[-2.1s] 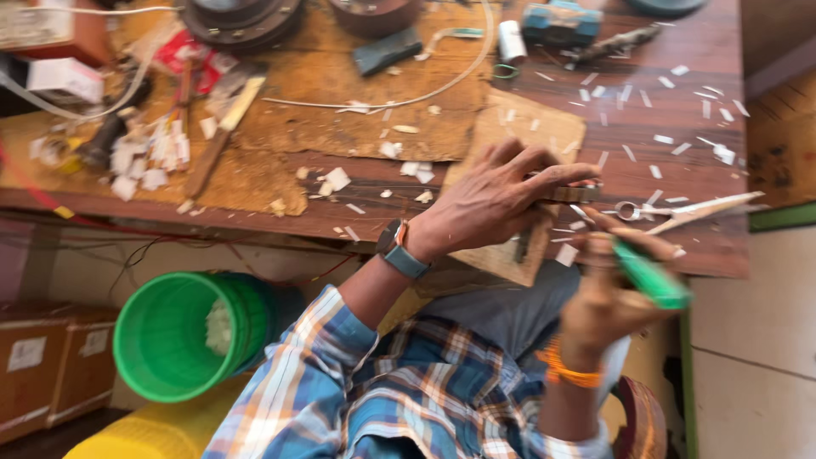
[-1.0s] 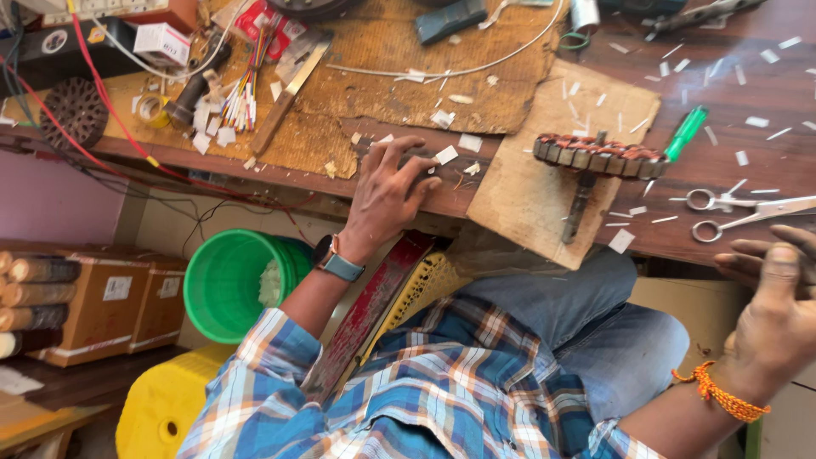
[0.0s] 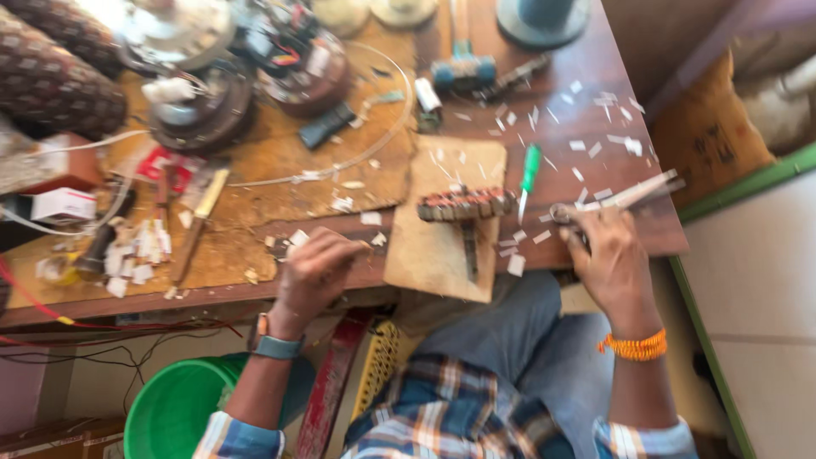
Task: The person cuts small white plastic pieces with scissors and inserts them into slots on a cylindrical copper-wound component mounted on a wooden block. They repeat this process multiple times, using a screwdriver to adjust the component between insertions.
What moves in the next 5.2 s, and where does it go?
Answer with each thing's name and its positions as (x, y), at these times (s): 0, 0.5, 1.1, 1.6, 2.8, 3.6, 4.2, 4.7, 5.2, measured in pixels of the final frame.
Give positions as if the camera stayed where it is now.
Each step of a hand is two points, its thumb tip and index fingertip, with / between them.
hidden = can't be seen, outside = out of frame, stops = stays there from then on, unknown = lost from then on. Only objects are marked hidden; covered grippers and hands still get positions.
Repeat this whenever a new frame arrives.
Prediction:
steel scissors: (615, 204) (623, 220) (644, 270) (625, 303) (590, 312) (632, 330) (714, 357) (691, 342) (694, 341)
small white plastic piece: hidden hidden hidden (574, 273) (591, 268) (580, 243) (588, 327) (580, 309) (572, 291)
left hand: (351, 259)/(362, 248) (398, 255)/(400, 245) (535, 306)/(546, 295) (566, 263)/(571, 260) (588, 258)/(588, 257) (572, 234)/(579, 233) (587, 340)/(599, 323) (592, 345)/(593, 328) (592, 336)/(610, 323)
right hand: (565, 230)/(566, 208) (621, 270)/(639, 247) (602, 300)/(605, 281) (595, 384)/(577, 331) (564, 413)/(543, 342) (602, 396)/(597, 391) (605, 348)/(614, 326) (598, 344)/(606, 324) (608, 325)/(630, 318)

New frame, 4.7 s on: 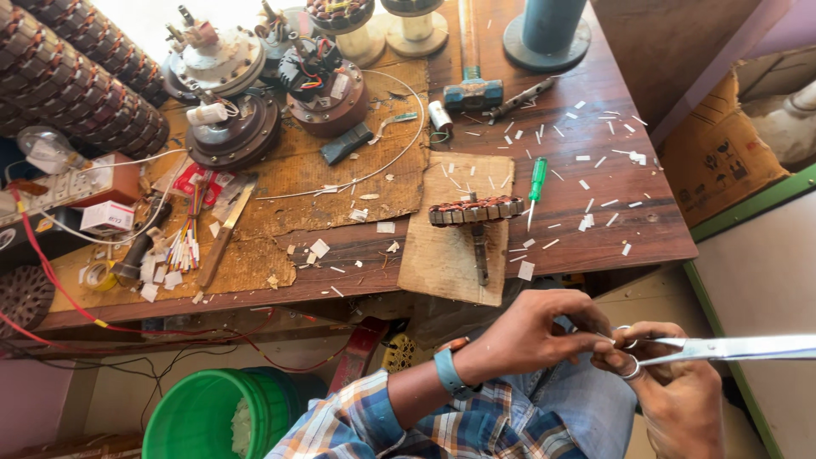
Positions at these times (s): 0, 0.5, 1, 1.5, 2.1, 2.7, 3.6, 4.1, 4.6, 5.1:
steel scissors: (708, 349) (709, 346) (580, 313) (581, 316) (580, 322) (588, 321) (599, 319) (692, 309) (612, 312) (579, 322)
small white plastic piece: (591, 316) (582, 297) (573, 279) (562, 268) (571, 276) (577, 281) (587, 277) (585, 240) (593, 256) (573, 262)
left hand: (605, 351)/(605, 334) (604, 341)/(621, 326) (571, 269)/(571, 260) (558, 257)/(559, 256) (565, 263)/(564, 267) (573, 267)/(574, 268) (584, 264)/(586, 264) (563, 243)/(567, 244) (576, 253)/(588, 247) (564, 256)/(569, 257)
right hand: (613, 355)/(621, 334) (622, 334)/(643, 326) (566, 398)/(542, 338) (576, 412)/(544, 354) (570, 423)/(550, 364) (580, 430)/(555, 364) (586, 423)/(576, 387) (638, 400)/(608, 354) (579, 386)/(573, 340) (565, 417)/(558, 378)

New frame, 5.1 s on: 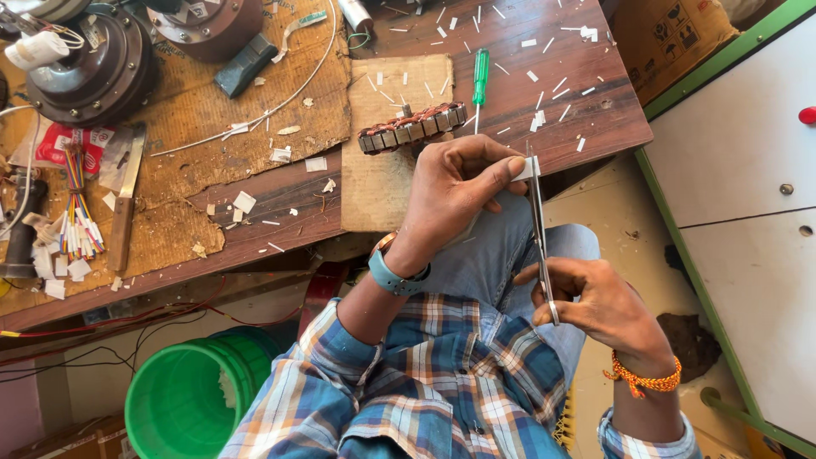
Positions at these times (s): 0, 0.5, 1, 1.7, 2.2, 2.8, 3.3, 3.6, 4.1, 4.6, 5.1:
steel scissors: (538, 229) (540, 226) (595, 140) (546, 103) (546, 103) (555, 132) (533, 233) (520, 241) (561, 181) (551, 117) (551, 117)
small white plastic piece: (527, 168) (519, 166) (490, 188) (491, 219) (489, 213) (487, 205) (514, 203) (514, 204) (494, 184) (468, 234) (491, 245)
left hand: (517, 164)/(522, 164) (512, 160)/(518, 162) (478, 191)/(486, 178) (476, 222)/(483, 213) (487, 227)/(494, 218) (478, 201)/(487, 194) (507, 196)/(513, 196) (508, 198)/(513, 199) (484, 187)/(498, 171) (456, 238)/(457, 230) (484, 244)/(488, 241)
right hand: (532, 321)/(523, 285) (539, 309)/(534, 294) (605, 192)/(624, 146) (502, 222)/(501, 198) (522, 225)/(536, 180) (568, 190)/(595, 141) (516, 309)/(508, 272) (506, 327)/(490, 278) (579, 250)/(571, 210) (485, 239)/(483, 213) (499, 254)/(503, 244)

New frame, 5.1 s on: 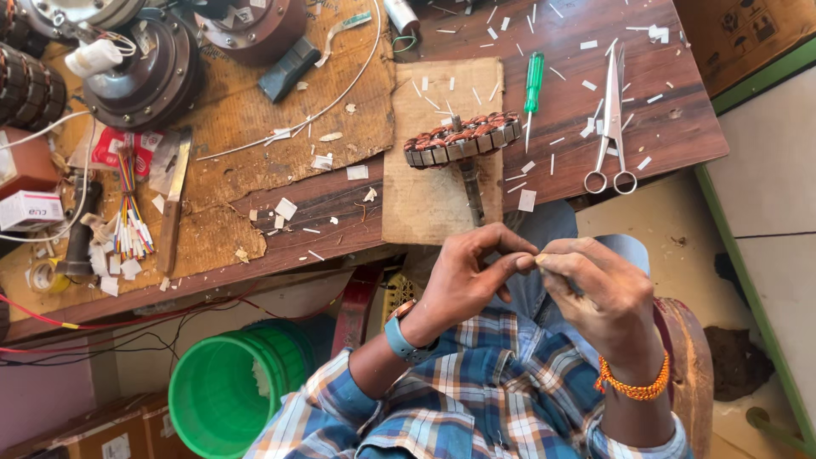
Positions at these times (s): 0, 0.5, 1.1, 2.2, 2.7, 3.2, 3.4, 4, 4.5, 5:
small white plastic piece: (535, 260) hidden hidden hidden hidden hidden hidden hidden hidden (525, 169)
left hand: (528, 259)/(531, 254) (519, 232)/(520, 225) (551, 235)/(549, 221) (519, 239)/(520, 232) (497, 220)/(496, 215) (500, 214)/(498, 212) (501, 230)/(503, 219) (476, 236)/(472, 224) (491, 302)/(481, 290) (487, 192)/(480, 153)
right hand: (544, 269)/(549, 261) (535, 229)/(544, 216) (562, 229)/(570, 218) (523, 240)/(539, 236) (508, 232)/(512, 213) (513, 204)/(519, 196) (511, 223)/(524, 209) (486, 229)/(488, 220) (516, 285)/(512, 289) (533, 165)/(541, 158)

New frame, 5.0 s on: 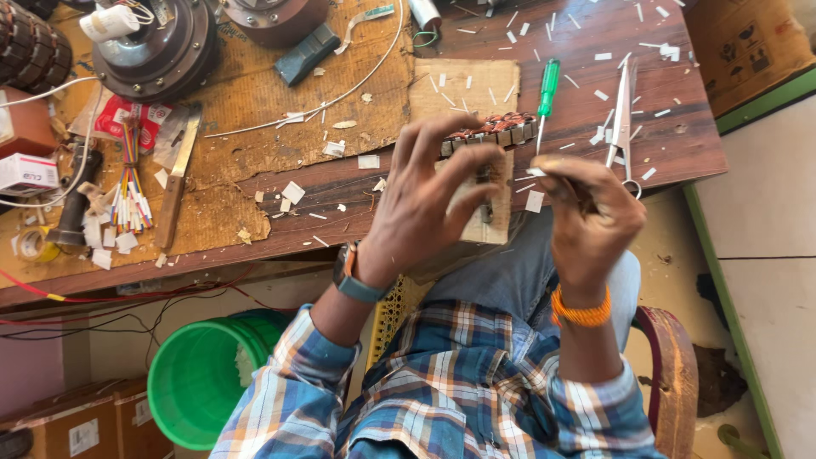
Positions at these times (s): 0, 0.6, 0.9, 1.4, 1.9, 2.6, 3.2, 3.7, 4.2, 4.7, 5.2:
copper-wound stator with shaft: (490, 135) (489, 137) (490, 141) (504, 137) (521, 133) (540, 131) (511, 138) (483, 140) (484, 142) (498, 142) (493, 139)
small white plastic piece: (535, 171) (508, 160) (501, 161) (520, 155) (530, 150) (538, 149) (514, 152) (491, 159) (493, 161) (508, 154) hidden
left hand: (497, 190)/(495, 150) (489, 164)/(496, 106) (486, 165)/(493, 122) (504, 158)/(516, 115) (506, 155)/(517, 122) (520, 145)/(541, 84) (488, 148)/(523, 107) (489, 172)/(474, 118) (489, 166)/(470, 123) (499, 163)/(481, 129) (488, 174)/(493, 127)
right hand: (544, 167)/(551, 161) (516, 156)/(518, 155) (514, 165)/(512, 159) (531, 164)/(524, 154) (545, 165)/(531, 151) (544, 161)/(535, 149) (515, 157)/(534, 135) (497, 171)/(512, 121) (495, 164)/(507, 122) (505, 155)/(520, 127) (581, 171)/(583, 162)

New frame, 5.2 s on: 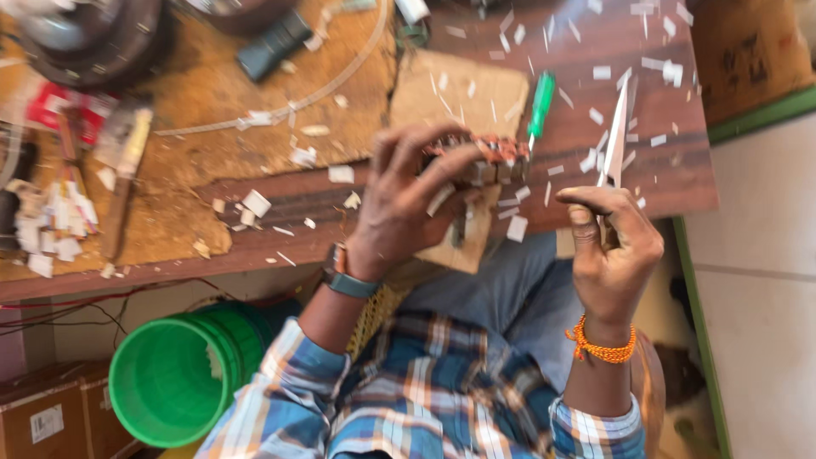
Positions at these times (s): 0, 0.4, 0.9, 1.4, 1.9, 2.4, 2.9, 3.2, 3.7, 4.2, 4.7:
steel scissors: (612, 159) (612, 159) (612, 159) (612, 159) (612, 163) (586, 251) (535, 324) (527, 319) (525, 303) (624, 302) (653, 335)
small white plastic piece: (516, 228) (531, 241) (539, 300) (521, 291) (519, 305) (515, 241) (531, 270) (525, 270) (523, 262) (521, 250) (536, 317)
left hand: (470, 194)/(478, 149) (458, 261)/(460, 250) (520, 299)/(534, 275) (521, 296)/(519, 280) (513, 305)/(517, 297) (506, 235)/(514, 220) (524, 258)/(529, 254) (519, 257)/(525, 253) (519, 251)/(520, 250) (519, 243)/(535, 234) (531, 320)/(539, 304)
right hand: (568, 196)/(571, 186) (533, 235)/(531, 226) (541, 293)/(545, 291) (531, 284)/(540, 286) (576, 197)/(613, 192) (562, 296)/(565, 262) (499, 410)/(475, 334) (493, 401)/(472, 334) (495, 383)/(478, 329) (550, 353)/(535, 305) (543, 323)/(556, 304)

